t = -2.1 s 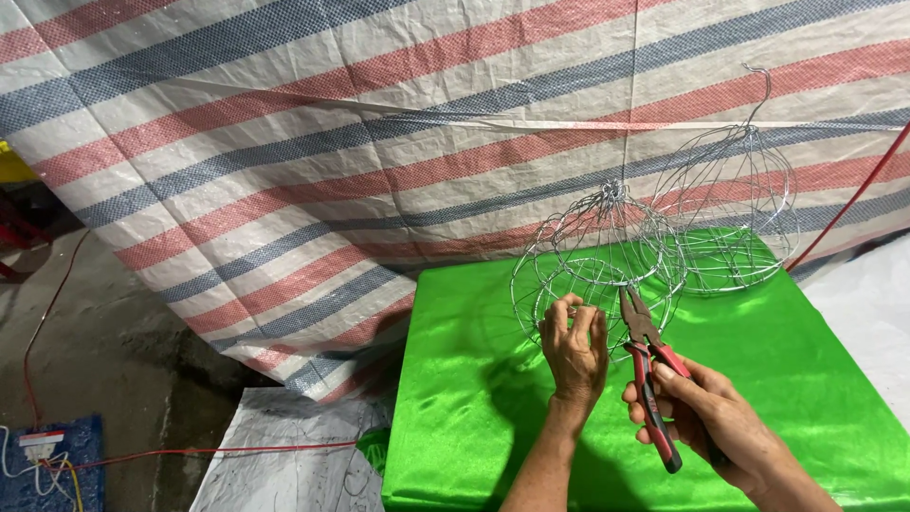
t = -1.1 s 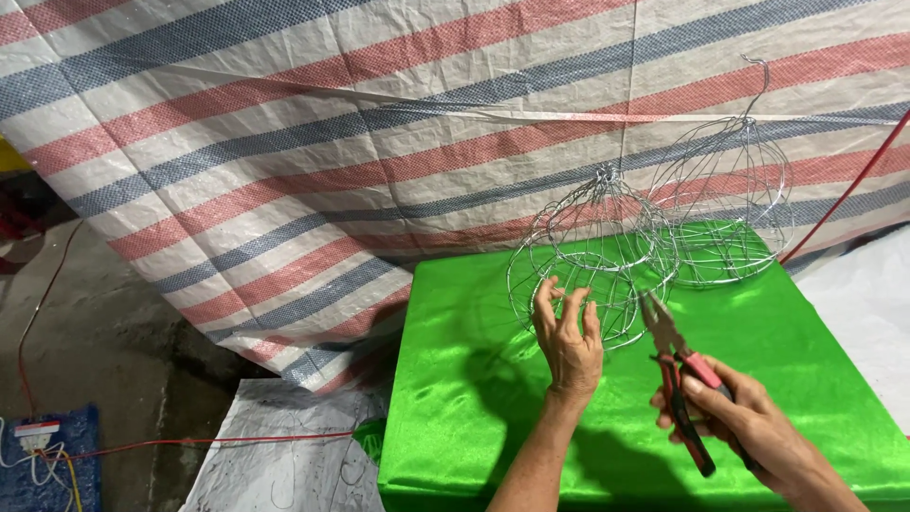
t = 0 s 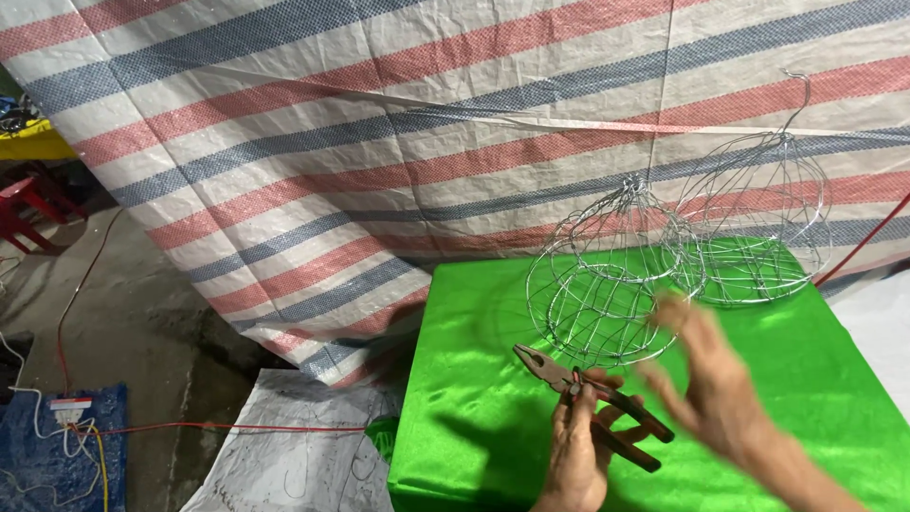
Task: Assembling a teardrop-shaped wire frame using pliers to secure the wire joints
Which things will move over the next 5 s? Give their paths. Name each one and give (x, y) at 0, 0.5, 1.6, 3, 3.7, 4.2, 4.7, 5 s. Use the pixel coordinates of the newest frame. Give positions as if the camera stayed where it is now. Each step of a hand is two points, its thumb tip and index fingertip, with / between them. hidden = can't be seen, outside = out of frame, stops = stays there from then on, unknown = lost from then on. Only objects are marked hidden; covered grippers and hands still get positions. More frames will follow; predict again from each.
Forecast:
red and black pliers: (586, 390) (589, 392) (587, 328) stops
left hand: (588, 385)/(604, 378) (605, 399)/(611, 399) (601, 327)/(620, 341) (594, 314)/(610, 332) (599, 320)/(607, 335) (571, 310)/(618, 323) (566, 319)/(611, 321) (570, 310)/(609, 324)
right hand: (642, 361)/(650, 312) (601, 224)/(644, 175) (637, 222)/(649, 186) stops

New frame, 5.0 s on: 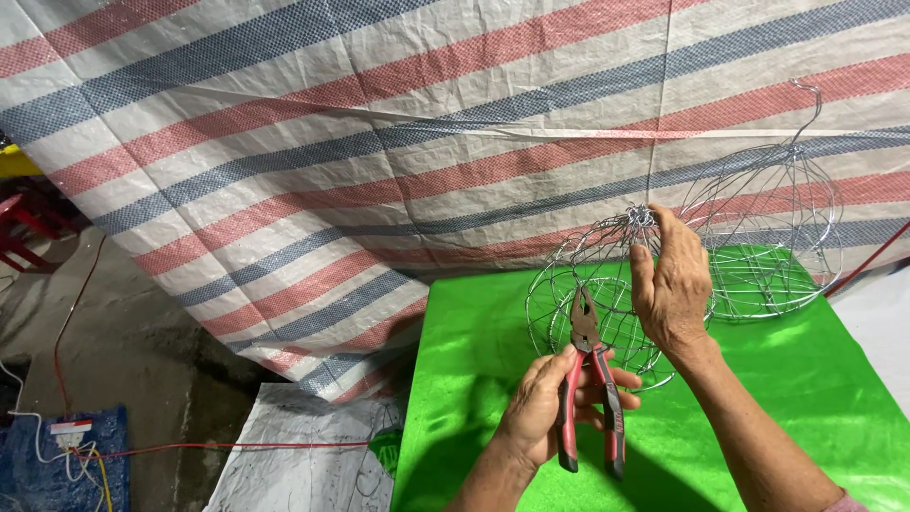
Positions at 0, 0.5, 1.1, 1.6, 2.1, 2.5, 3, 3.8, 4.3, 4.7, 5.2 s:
red and black pliers: (589, 366) (589, 355) (589, 355) (590, 353) (595, 350) (593, 352) (593, 354) (584, 350) (596, 333) (596, 322) (596, 325)
left hand: (573, 347)/(614, 359) (575, 337)/(611, 355) (566, 349)/(608, 348) (569, 347)/(629, 357) (578, 343)/(627, 351) (577, 343)/(626, 354) (573, 346)/(629, 355) (590, 368)/(614, 353) (601, 352)/(627, 340) (600, 336)/(629, 325) (606, 337)/(623, 328)

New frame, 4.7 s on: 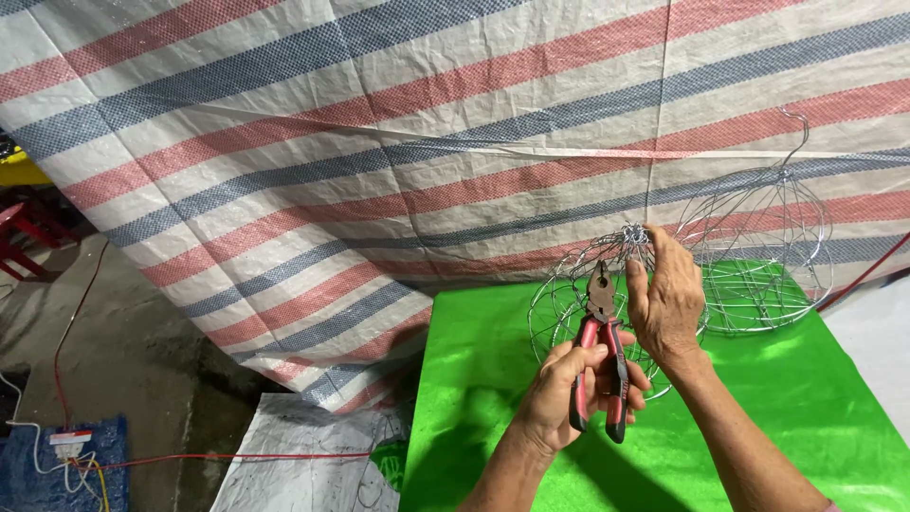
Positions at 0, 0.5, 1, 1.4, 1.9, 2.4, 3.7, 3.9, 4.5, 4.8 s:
red and black pliers: (601, 337) (602, 339) (593, 372) (512, 391) (505, 324) (493, 347) (564, 414) stops
teardrop wire frame without hook: (616, 313) (617, 312) (615, 316) (609, 318) (609, 315) (593, 307) (600, 321) stops
left hand: (606, 350)/(633, 340) (611, 351)/(627, 342) (593, 388)/(620, 375) (515, 411)/(537, 387) (511, 326)/(521, 322) (500, 350)/(510, 336) (569, 428)/(593, 411) (568, 437)/(598, 419) (564, 425)/(588, 407) (574, 430)/(593, 430)
right hand: (637, 263)/(648, 229) (636, 261)/(646, 227) (638, 262)/(649, 225) (610, 270)/(650, 224) (626, 274)/(660, 236) (631, 255)/(644, 215) stops

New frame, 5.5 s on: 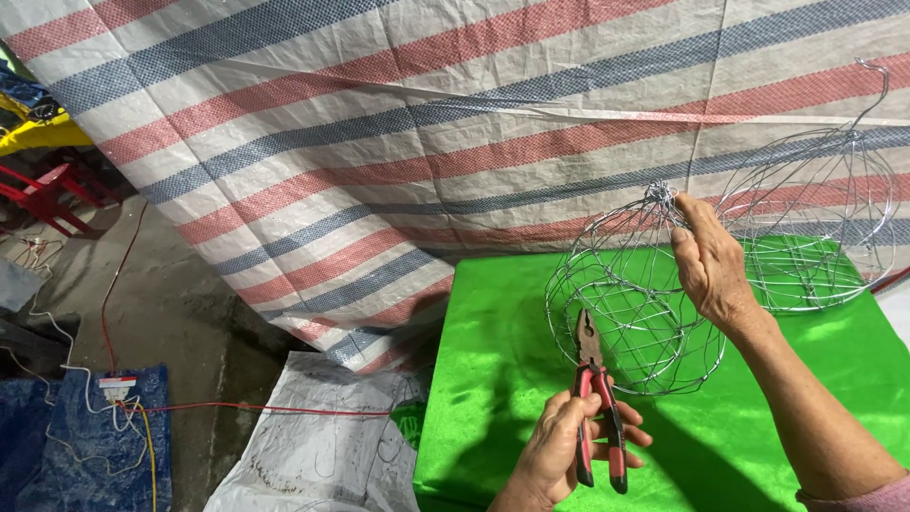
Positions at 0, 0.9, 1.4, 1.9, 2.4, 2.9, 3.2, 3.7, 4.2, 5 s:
red and black pliers: (593, 383) (602, 383) (595, 390) (585, 399) (587, 404) (582, 407) (575, 414) (567, 375) (568, 362) (571, 360)
left hand: (598, 397)/(610, 396) (607, 392)/(626, 385) (611, 416)/(621, 390) (597, 423)/(608, 407) (603, 420)/(610, 408) (579, 408)/(607, 405) (584, 425)/(598, 419) (568, 385)/(593, 379) (565, 369)/(593, 365) (572, 367)/(592, 366)

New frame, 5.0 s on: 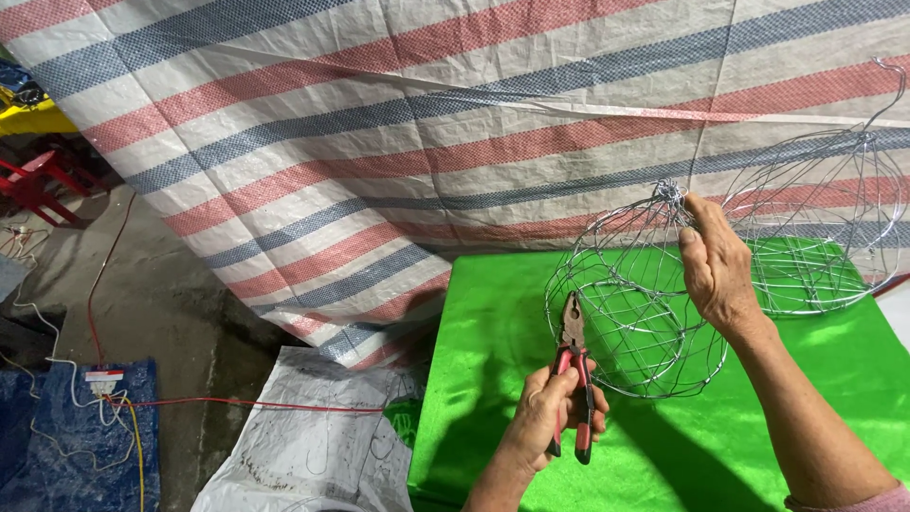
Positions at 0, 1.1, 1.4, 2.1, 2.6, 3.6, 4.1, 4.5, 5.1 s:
red and black pliers: (573, 363) (556, 406) (556, 398) (556, 400) (556, 403) (536, 402) (522, 392) (588, 394) (596, 370)
left hand: (575, 370)/(594, 369) (552, 413)/(582, 410) (549, 404)/(582, 401) (556, 404)/(579, 404) (556, 407)/(580, 402) (547, 422)/(565, 401) (530, 416)/(552, 390) (592, 412)/(616, 393) (601, 385)/(621, 374)
right hand: (689, 231)/(685, 198) (689, 232)/(684, 198) (690, 232)/(685, 200) (690, 232)/(681, 200) (693, 232)/(687, 197) (645, 265)/(686, 207) (672, 249)/(688, 198) stops

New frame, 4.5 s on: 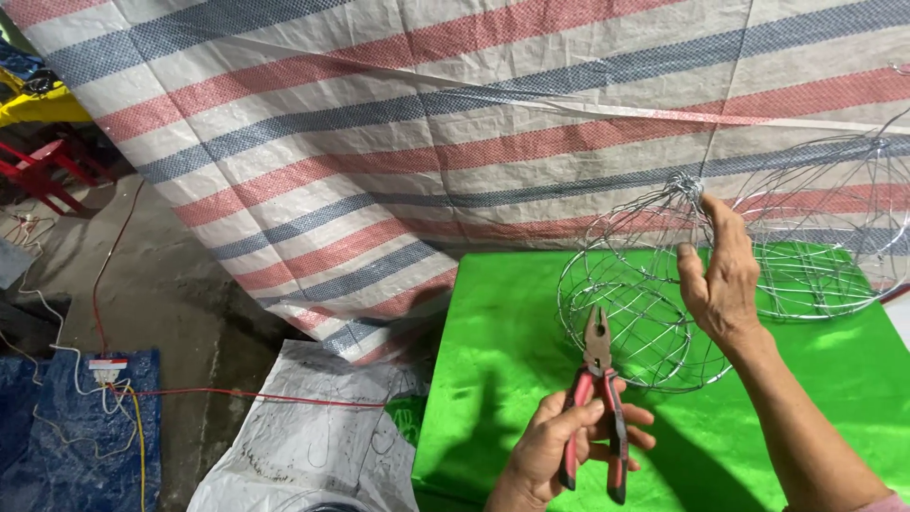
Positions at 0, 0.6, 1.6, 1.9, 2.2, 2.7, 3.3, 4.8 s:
red and black pliers: (597, 388) (605, 365) (603, 363) (605, 361) (610, 354) (606, 357) (615, 350) (610, 344)
left hand: (601, 407)/(625, 389) (610, 380)/(630, 370) (615, 376)/(618, 381) (618, 375)/(629, 368) (625, 369)/(632, 371) (617, 370)/(620, 379) (628, 359)/(635, 364) (623, 358)/(619, 365)

